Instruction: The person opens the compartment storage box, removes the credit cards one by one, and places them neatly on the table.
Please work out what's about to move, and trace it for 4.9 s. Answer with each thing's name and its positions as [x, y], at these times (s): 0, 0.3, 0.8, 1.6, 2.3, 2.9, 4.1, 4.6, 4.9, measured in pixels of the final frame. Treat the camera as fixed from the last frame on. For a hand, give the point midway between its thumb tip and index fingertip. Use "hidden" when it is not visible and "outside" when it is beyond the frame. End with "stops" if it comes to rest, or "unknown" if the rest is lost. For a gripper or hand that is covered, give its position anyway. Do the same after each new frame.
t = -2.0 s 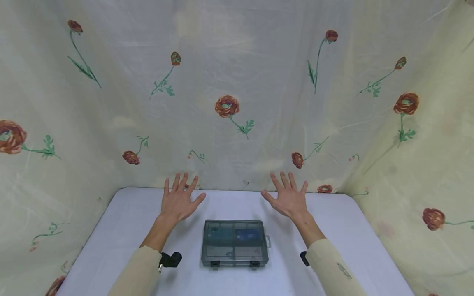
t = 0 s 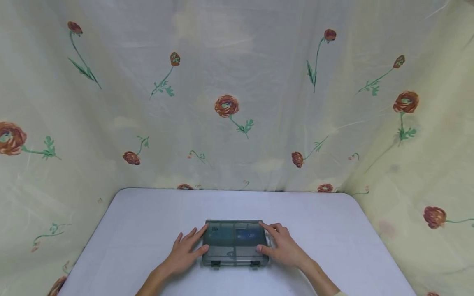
right hand: [262, 229] [266, 239] [259, 262] [255, 261] [257, 266] [259, 271] [264, 227] [263, 231] [263, 231]

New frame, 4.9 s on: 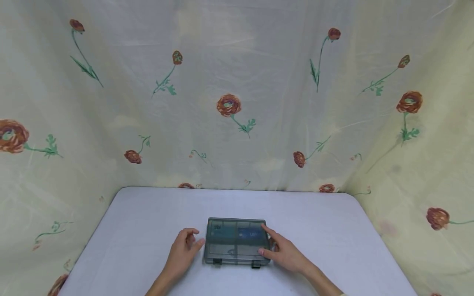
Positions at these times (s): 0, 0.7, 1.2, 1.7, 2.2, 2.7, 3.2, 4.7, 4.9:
left hand: [210, 230] [226, 258] [228, 259] [225, 263] [222, 266] [208, 242] [212, 238] [212, 229] [212, 228]
right hand: [264, 231] [264, 230] [264, 231] [264, 231] [264, 231] [266, 231] [267, 235] [273, 227] [273, 227]

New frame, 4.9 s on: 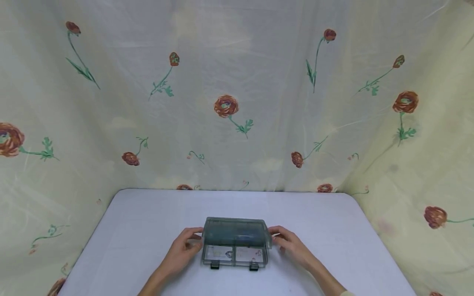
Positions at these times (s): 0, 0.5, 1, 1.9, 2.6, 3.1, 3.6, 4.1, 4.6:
right hand: [272, 228] [267, 226] [267, 225] [267, 227] [264, 213] [251, 210] [245, 218] [242, 220] [241, 220]

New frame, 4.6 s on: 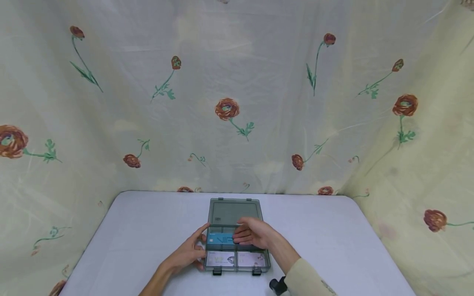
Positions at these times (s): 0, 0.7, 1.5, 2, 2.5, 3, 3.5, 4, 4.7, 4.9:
teal VIP card: [221, 238] [220, 239] [220, 238] [220, 237] [219, 236] [223, 233] [237, 248] [250, 279] [257, 289] [255, 289]
right hand: [241, 222] [241, 221] [240, 221] [236, 223] [234, 225] [239, 221] [254, 237] [268, 264] [273, 277] [272, 277]

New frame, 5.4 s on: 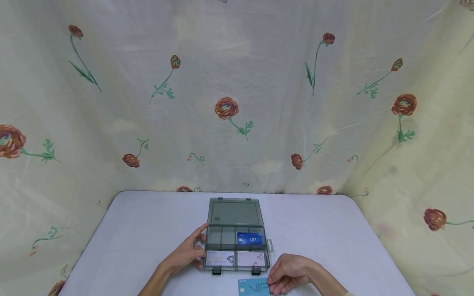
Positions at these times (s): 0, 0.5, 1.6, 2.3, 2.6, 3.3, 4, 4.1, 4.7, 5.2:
left hand: [214, 233] [214, 232] [215, 232] [214, 232] [214, 232] [216, 212] [236, 217] [237, 217] stops
right hand: [271, 275] [271, 276] [270, 240] [268, 234] stops

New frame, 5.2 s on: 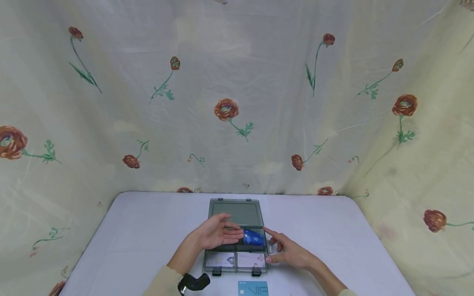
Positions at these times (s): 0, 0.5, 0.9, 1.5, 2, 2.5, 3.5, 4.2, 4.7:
dark blue VIP card: [253, 238] [252, 237] [250, 237] [251, 238] [240, 239] [224, 272] [218, 289] stops
left hand: [241, 218] [245, 220] [248, 225] [247, 227] [235, 227] [217, 260] [212, 278] stops

